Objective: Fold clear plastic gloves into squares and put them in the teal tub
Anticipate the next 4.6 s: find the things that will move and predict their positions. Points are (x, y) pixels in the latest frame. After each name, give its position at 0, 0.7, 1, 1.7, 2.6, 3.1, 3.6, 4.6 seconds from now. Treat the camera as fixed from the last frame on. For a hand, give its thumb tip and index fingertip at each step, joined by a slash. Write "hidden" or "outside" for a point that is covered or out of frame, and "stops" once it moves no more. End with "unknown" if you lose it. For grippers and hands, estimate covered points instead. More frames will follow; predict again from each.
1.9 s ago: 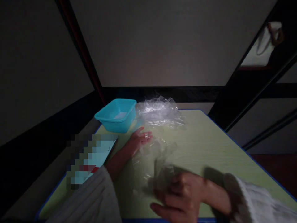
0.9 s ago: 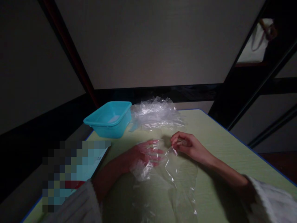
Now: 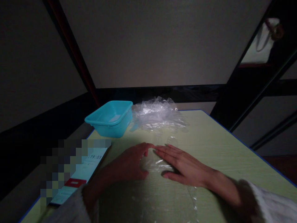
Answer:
clear plastic glove: (163, 181) (162, 179) (163, 178) (164, 179) (169, 181) (168, 181) (168, 181) (177, 182)
left hand: (144, 171)/(154, 151) (134, 138)/(139, 132) (154, 158)/(156, 146) (164, 174)/(166, 152) (181, 220)/(181, 176) (155, 155)/(158, 149) (155, 158)/(157, 144) (170, 192)/(177, 179)
right hand: (163, 178)/(154, 151) (164, 178)/(154, 157) (164, 179)/(154, 154) (165, 165)/(160, 144) (166, 166)/(157, 146) (166, 158)/(159, 142) (165, 160)/(159, 143) (173, 150)/(166, 141)

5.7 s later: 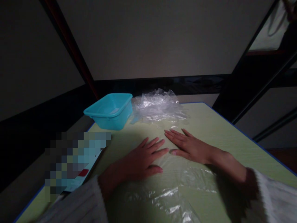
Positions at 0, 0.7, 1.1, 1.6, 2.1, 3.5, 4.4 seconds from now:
clear plastic glove: (168, 170) (164, 165) (164, 163) (165, 155) (164, 122) (170, 152) (166, 157)
left hand: (162, 173)/(168, 151) (140, 140)/(143, 141) (141, 137)/(143, 140) (149, 135)/(149, 137) (144, 134)/(145, 138) (152, 143)/(155, 143) (165, 157)/(160, 139)
right hand: (171, 153)/(163, 135) (174, 137)/(174, 135) (178, 134)/(177, 137) (177, 130)/(178, 134) (190, 131)/(186, 131) (187, 129)/(182, 129) (165, 147)/(164, 132)

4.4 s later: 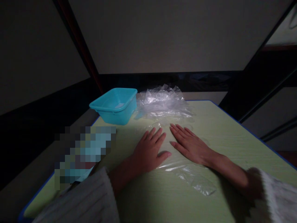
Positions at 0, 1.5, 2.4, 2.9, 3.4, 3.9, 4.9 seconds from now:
clear plastic glove: (171, 154) (172, 157) (171, 159) (170, 159) (172, 157) (175, 160) (175, 158)
left hand: (170, 154)/(165, 135) (168, 153)/(164, 134) (169, 147)/(166, 130) (156, 144)/(154, 129) (160, 148)/(158, 130) (171, 161)/(170, 139) (163, 148)/(165, 142)
right hand: (170, 144)/(169, 129) (172, 142)/(169, 126) (166, 144)/(162, 127) (166, 142)/(163, 126) (173, 134)/(170, 122) (170, 136)/(166, 126) (175, 132)/(171, 121)

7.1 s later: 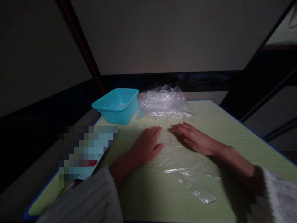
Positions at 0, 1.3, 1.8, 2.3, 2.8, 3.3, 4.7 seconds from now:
clear plastic glove: (172, 155) (176, 150) (175, 151) (176, 149) (175, 149) (175, 149) (174, 152)
left hand: (162, 145)/(164, 130) (175, 165)/(185, 156) (169, 152)/(176, 138) (181, 187)/(188, 162) (182, 197)/(190, 168) (183, 197)/(190, 168) (169, 154)/(171, 148)
right hand: (180, 138)/(169, 133) (205, 176)/(198, 183) (181, 141)/(178, 140) (181, 141)/(181, 139) (180, 142)/(182, 139) (181, 141)/(182, 139) (186, 135)/(183, 136)

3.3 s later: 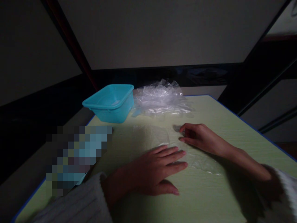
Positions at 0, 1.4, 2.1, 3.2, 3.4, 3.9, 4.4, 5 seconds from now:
clear plastic glove: (174, 147) (172, 150) (171, 160) (169, 167) (167, 167) (167, 170) (161, 171) (162, 167)
left hand: (182, 198)/(189, 166) (167, 153)/(169, 146) (179, 182)/(182, 170) (162, 149)/(163, 142) (159, 145)/(161, 140) (157, 142)/(160, 131) (160, 143)/(165, 141) (163, 136)/(165, 142)
right hand: (179, 138)/(181, 136) (184, 132)/(181, 133) (186, 135)/(172, 129) (198, 138)/(177, 126) (198, 137)/(178, 125) (190, 134)/(175, 127) outside/(189, 214) (192, 194)/(189, 205)

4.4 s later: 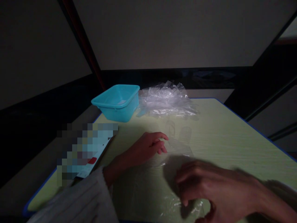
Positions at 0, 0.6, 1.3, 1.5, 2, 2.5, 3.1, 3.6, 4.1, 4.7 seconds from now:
clear plastic glove: (163, 171) (164, 167) (171, 141) (174, 137) (174, 138) (172, 138) (171, 138) (169, 138) (169, 138) (170, 151)
left hand: (163, 143)/(168, 142) (167, 136)/(168, 143) (156, 133)/(158, 144) (158, 139)/(156, 141) (155, 133)/(153, 135) (152, 132)/(151, 133) (154, 133)/(151, 131) (153, 138)/(149, 126) (159, 146)/(164, 151) (165, 172)/(166, 177)
right hand: outside/(191, 215) (194, 196)/(191, 206) (184, 136)/(187, 136) (184, 126)/(186, 128) (197, 113)/(188, 116) (190, 130)/(191, 119) (188, 147)/(182, 127) (185, 144)/(182, 126) (181, 155)/(180, 161) (195, 177)/(193, 185)

